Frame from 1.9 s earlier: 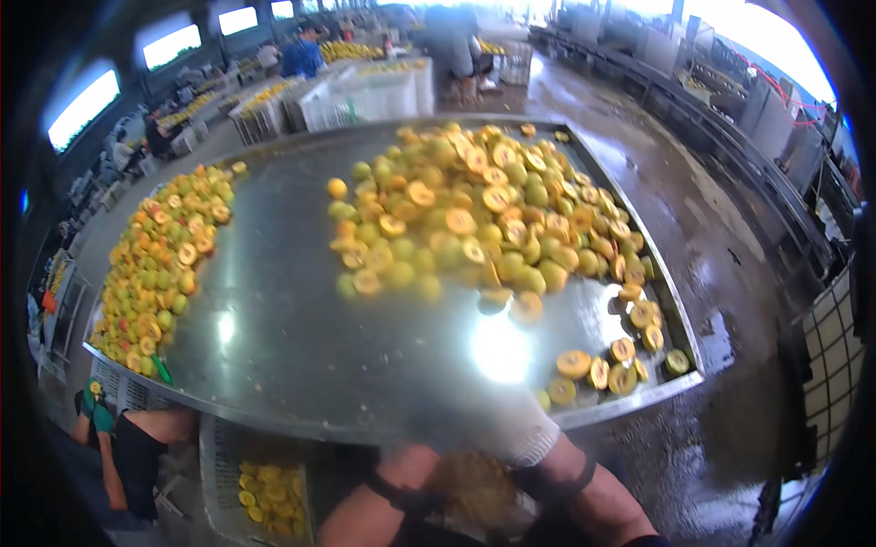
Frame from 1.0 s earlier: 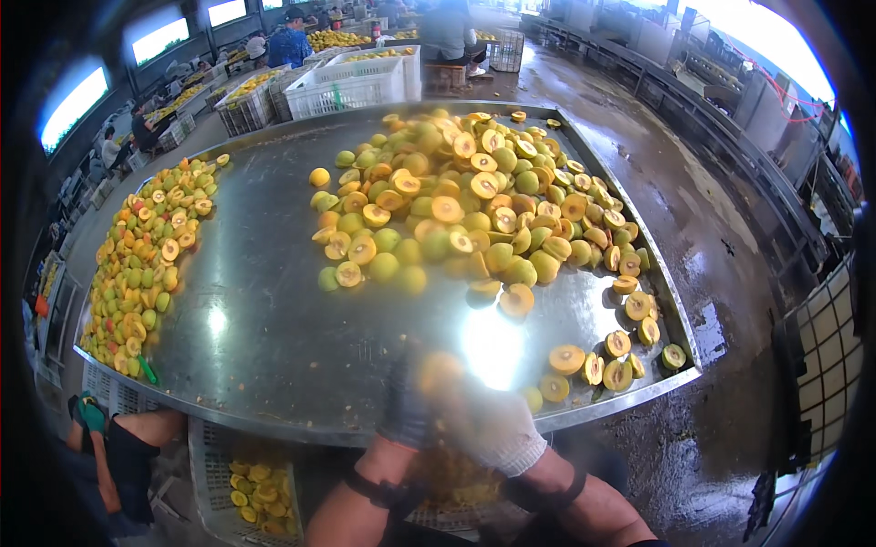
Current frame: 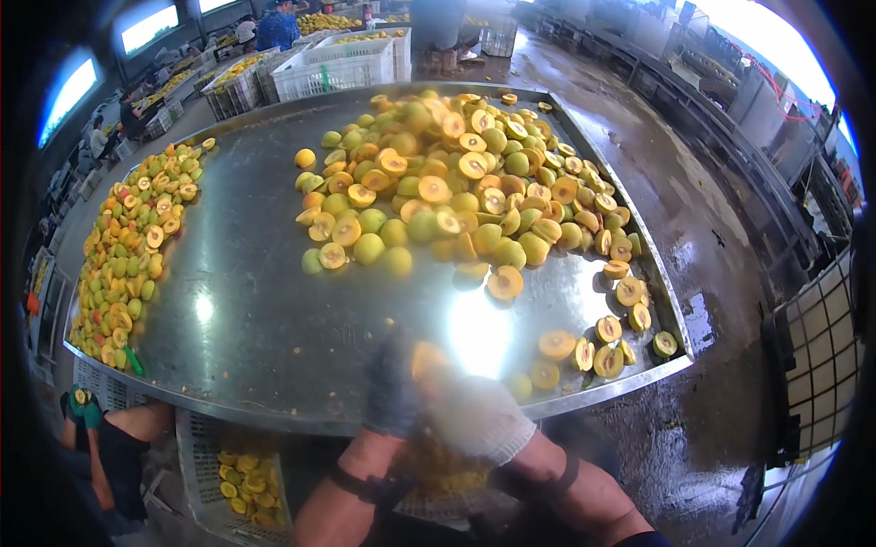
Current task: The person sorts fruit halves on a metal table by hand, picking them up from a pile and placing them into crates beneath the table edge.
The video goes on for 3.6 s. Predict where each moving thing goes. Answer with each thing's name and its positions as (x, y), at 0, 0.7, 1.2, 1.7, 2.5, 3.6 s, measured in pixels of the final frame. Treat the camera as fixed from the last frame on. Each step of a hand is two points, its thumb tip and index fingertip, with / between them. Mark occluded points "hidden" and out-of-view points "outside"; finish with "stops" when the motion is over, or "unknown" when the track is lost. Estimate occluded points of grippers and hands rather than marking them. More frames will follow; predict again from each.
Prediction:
left hand: (432, 357)/(428, 335) (442, 361)/(434, 344) (416, 330)/(425, 325) (424, 345)/(427, 340) stops
right hand: (422, 395)/(439, 391) (427, 397)/(442, 399) (441, 368)/(439, 398) (416, 390)/(424, 389) (421, 393)/(428, 392) (425, 404)/(434, 404)

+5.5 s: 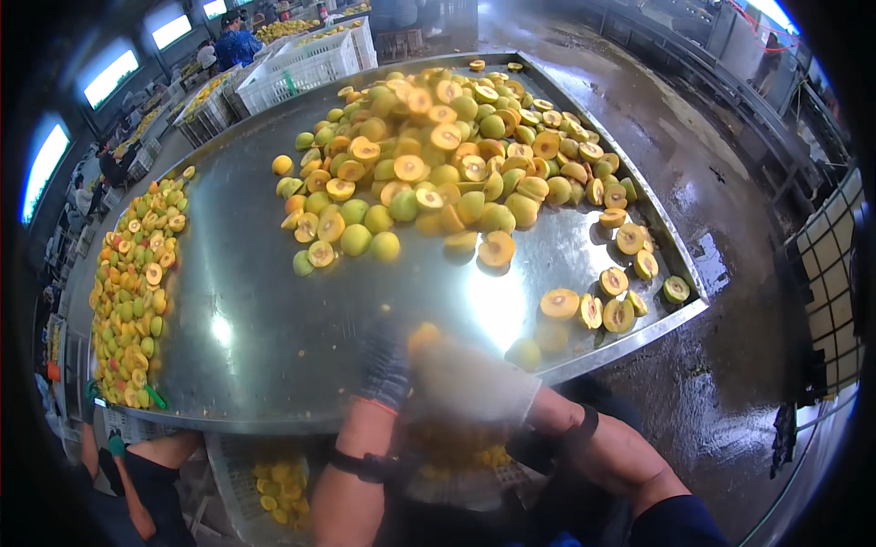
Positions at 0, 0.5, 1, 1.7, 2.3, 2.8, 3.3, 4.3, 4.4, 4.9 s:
yellow peach half: (424, 341) (411, 341) (424, 344) (416, 330) (426, 354) (424, 346) (426, 348) (440, 376) (435, 367) (424, 359)
left hand: (405, 314)/(419, 316) (395, 318)/(407, 316) (412, 326)/(413, 315) (399, 330)/(416, 301) (414, 332)/(429, 338) (404, 321)/(419, 322) (415, 334)/(429, 329) (443, 371)/(440, 352) (429, 354)/(439, 346) (405, 335)/(425, 332)
right hand: (428, 374)/(433, 375) (418, 368)/(426, 370) (418, 375)/(430, 374) (422, 363)/(427, 355) (414, 390)/(422, 384) (414, 391)/(422, 380) (415, 390)/(422, 383) (431, 406)/(439, 404) (430, 403)/(437, 396) (439, 414)/(441, 401)

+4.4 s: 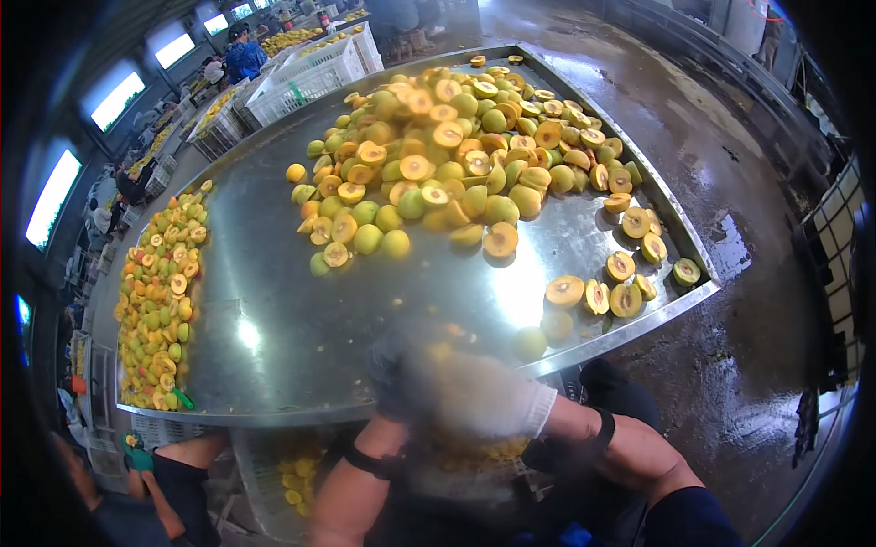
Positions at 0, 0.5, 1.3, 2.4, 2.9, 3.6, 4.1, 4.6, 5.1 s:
yellow peach half: (438, 356) (433, 350) (441, 359) (434, 342) (431, 340) (441, 337) (443, 333) (440, 333) (420, 326)
left hand: (432, 343)/(443, 335) (415, 328)/(433, 324) (436, 345)/(443, 337) (435, 328)/(440, 333) (433, 330)/(438, 324) (432, 329)/(431, 313) (438, 327)/(438, 321) (424, 322)/(426, 325) (413, 322)/(416, 306)
right hand: (438, 391)/(446, 385) (449, 402)/(451, 390) (443, 394)/(448, 381) (450, 382)/(452, 369) (436, 378)/(443, 368) (441, 381)/(438, 382) (437, 355)/(423, 352) (427, 382)/(433, 397) (434, 353)/(438, 363)

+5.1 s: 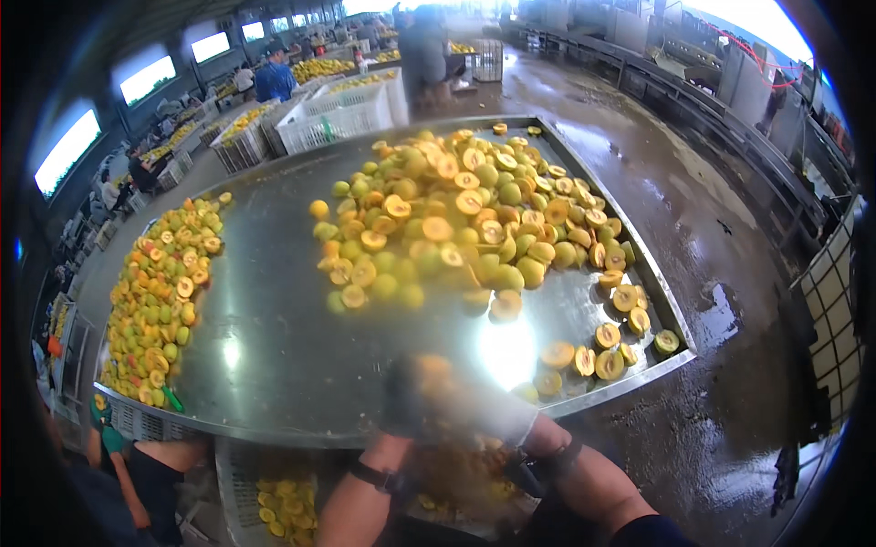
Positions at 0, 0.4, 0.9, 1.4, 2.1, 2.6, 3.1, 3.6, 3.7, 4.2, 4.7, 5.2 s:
yellow peach half: (434, 373) (447, 384) (455, 388) (454, 395) (441, 393) (446, 398) (442, 391) (445, 397) (443, 395) (426, 384) (431, 382) (414, 376)
left hand: (430, 370)/(431, 355) (438, 372)/(444, 364) (449, 378)/(455, 381) (460, 394)/(462, 398) (436, 383)/(444, 373) (444, 380)/(457, 374) (440, 379)/(448, 366) (456, 383)/(451, 381) (443, 376)/(444, 376) (402, 363)/(423, 357) (416, 359)/(424, 349) (390, 354)/(408, 347)
right hand: (444, 399)/(444, 408) (442, 414)/(455, 418) (450, 424)/(451, 422) (448, 432)/(452, 426) (452, 424)/(459, 433) (452, 425)/(454, 424) (449, 421)/(460, 415) (436, 424)/(445, 427) (436, 426)/(447, 425) (439, 413)/(457, 405) (438, 412)/(452, 407) (425, 403)/(439, 398)

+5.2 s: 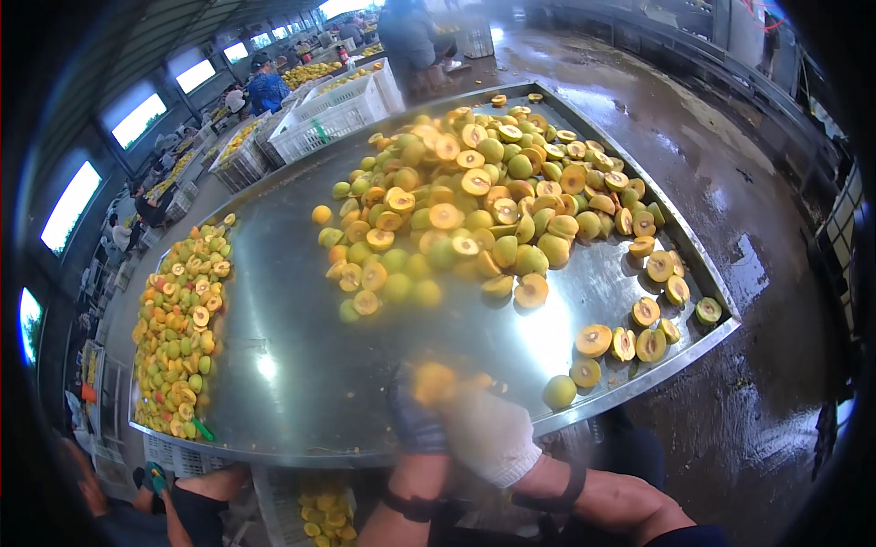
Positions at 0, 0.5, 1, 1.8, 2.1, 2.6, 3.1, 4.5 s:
yellow peach half: (433, 383) (471, 410) (427, 373) (462, 380) (453, 383) (443, 375) (449, 379) (444, 388)
left hand: (403, 363)/(422, 353) (453, 361)/(461, 358) (401, 355)/(418, 346) (417, 358)/(462, 341) (438, 367)/(457, 353) (401, 361)/(433, 342) (404, 363)/(440, 348) (420, 383)/(431, 358)
right hand: (445, 414)/(460, 406) (469, 411)/(472, 397) (442, 398)/(450, 382) (469, 385)/(476, 370) (507, 347)/(510, 333) (462, 414)/(472, 397) (454, 411)/(471, 400) (447, 419)/(467, 405)

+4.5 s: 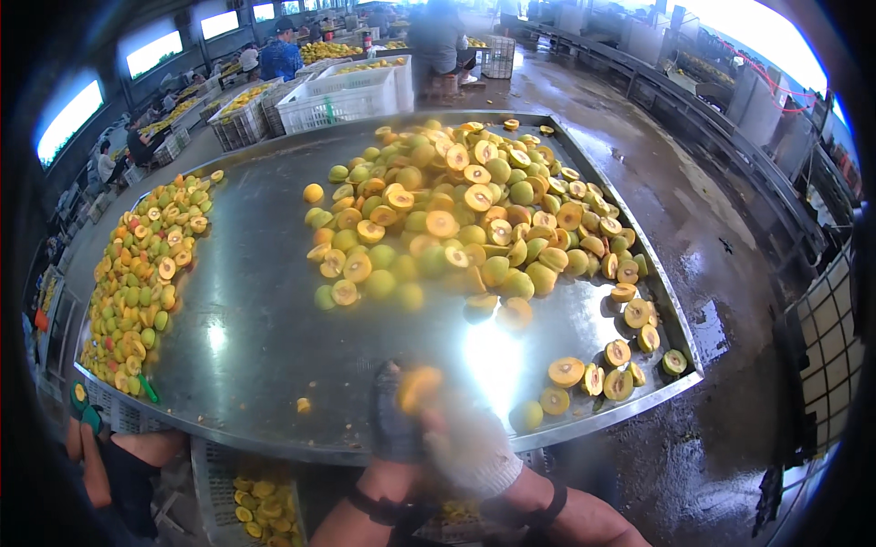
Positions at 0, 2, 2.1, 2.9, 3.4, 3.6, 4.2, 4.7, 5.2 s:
yellow peach half: (419, 390) (406, 380) (404, 380) (409, 382) (405, 387) (413, 387) (418, 387) (425, 386) (426, 381)
left hand: (398, 381)/(409, 358) (391, 356)/(399, 345) (390, 359)/(397, 347) (390, 362)/(404, 354) (392, 364)/(404, 359) (406, 364)/(416, 361) (434, 380)/(423, 367) (450, 395)/(435, 365) (421, 371)/(429, 358)
right hand: (421, 421)/(440, 411) (410, 404)/(428, 399) (408, 407)/(427, 401) (407, 407)/(411, 412) (413, 410)/(413, 425) (412, 409)/(422, 423) (415, 406)/(421, 427) (419, 413)/(427, 416) (437, 409)/(432, 412)

